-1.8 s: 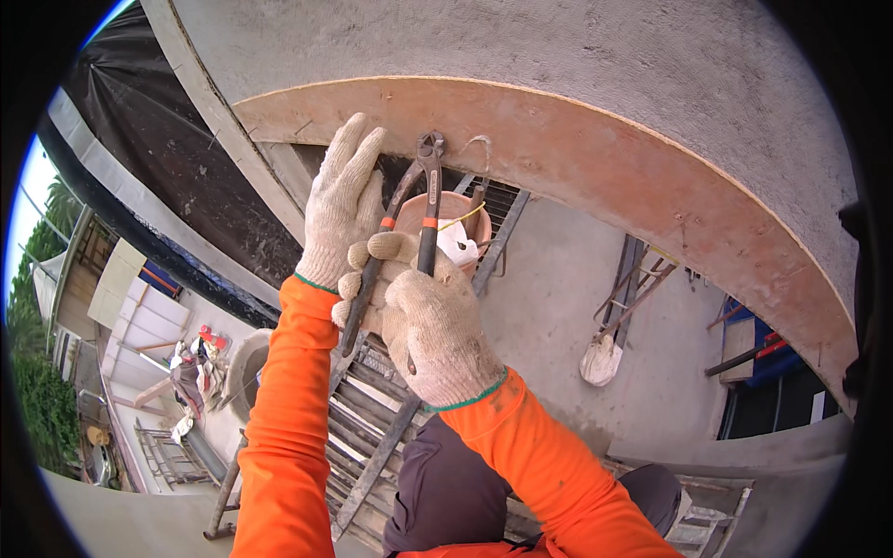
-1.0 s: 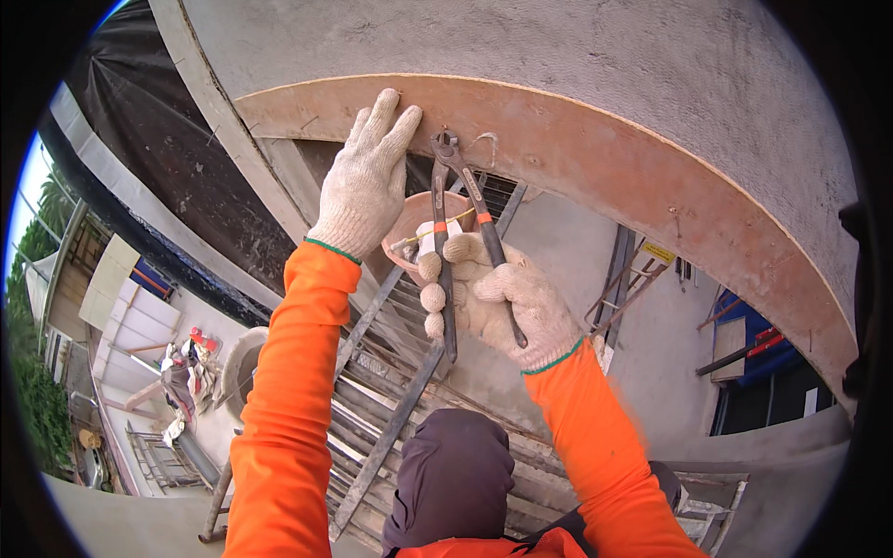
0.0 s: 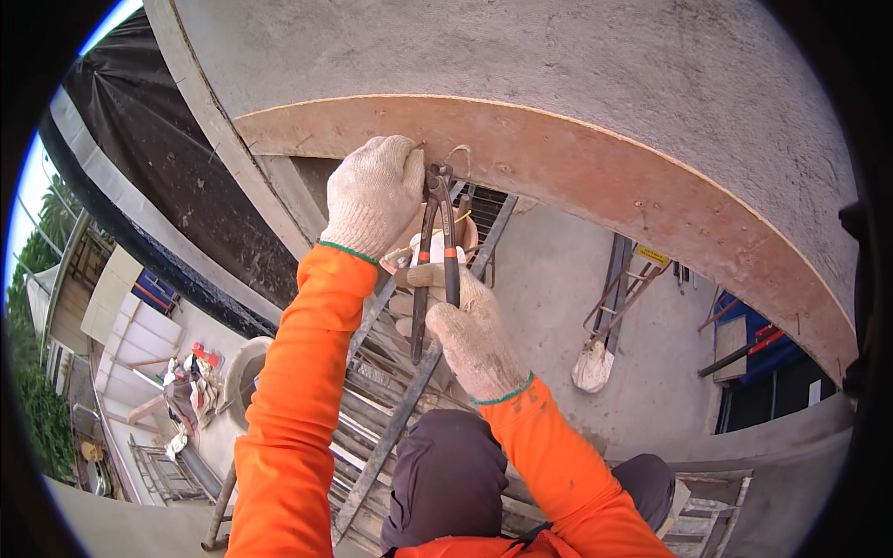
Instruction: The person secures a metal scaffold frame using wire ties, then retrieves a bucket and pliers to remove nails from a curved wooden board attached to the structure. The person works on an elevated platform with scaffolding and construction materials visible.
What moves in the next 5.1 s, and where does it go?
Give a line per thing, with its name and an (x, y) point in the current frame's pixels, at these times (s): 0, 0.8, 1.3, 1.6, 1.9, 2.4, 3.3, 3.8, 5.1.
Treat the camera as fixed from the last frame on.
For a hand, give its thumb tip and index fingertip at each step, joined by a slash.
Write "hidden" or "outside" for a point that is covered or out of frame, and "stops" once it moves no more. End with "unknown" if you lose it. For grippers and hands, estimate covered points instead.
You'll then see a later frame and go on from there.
metal pincer pliers with black and orange handles: (437, 251) (398, 226) (413, 158) (396, 228) (356, 234) (409, 153) (366, 247) (498, 357) (285, 191)
thin metal nail: (420, 145) hidden hidden hidden hidden hidden (364, 172) hidden hidden
left hand: (422, 155)/(407, 154) (407, 157)/(393, 157) (407, 158)/(390, 157) (413, 150)/(390, 153) (409, 151)/(396, 150) (401, 151)/(383, 154) (349, 191)/(341, 193) (392, 282)/(390, 293) (395, 469)/(349, 446)
right hand: (427, 312)/(408, 275) (358, 275)/(359, 244) (341, 222)/(312, 205) (352, 260)/(352, 227) (327, 221)/(325, 204) (304, 219)/(306, 202) (355, 291)/(350, 272) (489, 388)/(484, 380) (260, 215)/(266, 191)

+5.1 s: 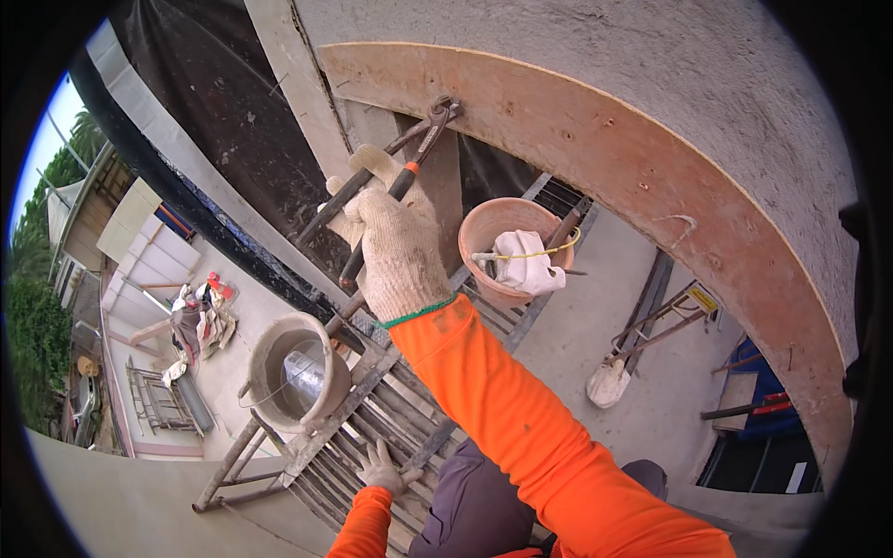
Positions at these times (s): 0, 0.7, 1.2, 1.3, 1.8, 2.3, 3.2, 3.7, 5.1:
metal pincer pliers with black and orange handles: (396, 165) (395, 168) (408, 173) (405, 167) (414, 160) (423, 163) (429, 171) (478, 220) (728, 485)
right hand: (356, 193)/(362, 155) (349, 204)/(364, 176) (369, 215)/(372, 179) (364, 211)/(367, 173) (377, 194)/(383, 170) (390, 186)/(387, 170) (420, 218)/(395, 179) (497, 275)/(468, 255) (704, 526)/(718, 484)

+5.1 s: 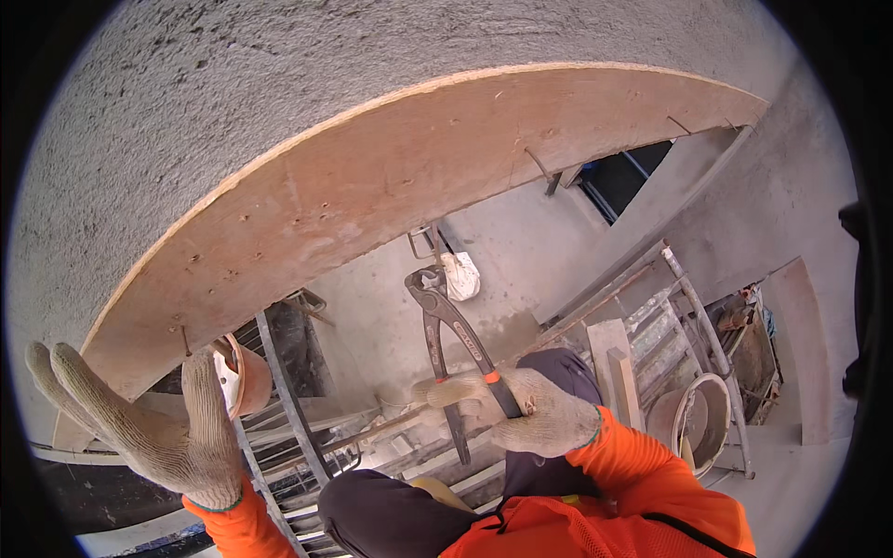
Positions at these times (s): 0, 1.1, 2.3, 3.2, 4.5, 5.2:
metal pincer pliers with black and orange handles: (463, 365) (576, 293) (628, 236) (558, 391) (547, 385) (711, 214)
left hand: (184, 337)/(67, 318) (446, 182)/outside (452, 179)/outside (447, 147)/outside (204, 400)/(217, 407) (605, 106)/(652, 32)
right hand: (491, 430)/(438, 388) (626, 358)/(543, 334) (678, 271)/(657, 263) (604, 432)/(578, 427) (578, 416)/(550, 402) (720, 248)/(719, 219)

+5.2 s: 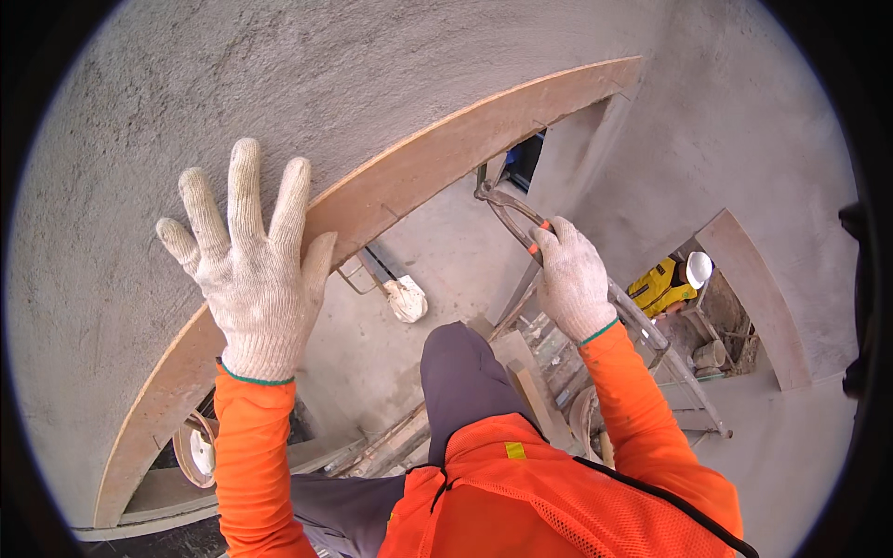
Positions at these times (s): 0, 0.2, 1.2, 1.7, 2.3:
metal pincer pliers with black and orange handles: (534, 234) (584, 196) (588, 149) (593, 140) (597, 117)
left hand: (309, 237)/(292, 168) (334, 212)/(300, 138) (339, 214)/(299, 140) stops
right hand: (553, 265)/(544, 237) (588, 223)/(588, 206) (597, 170)/(603, 159) (615, 160)/(606, 145) (621, 124)/(606, 117)

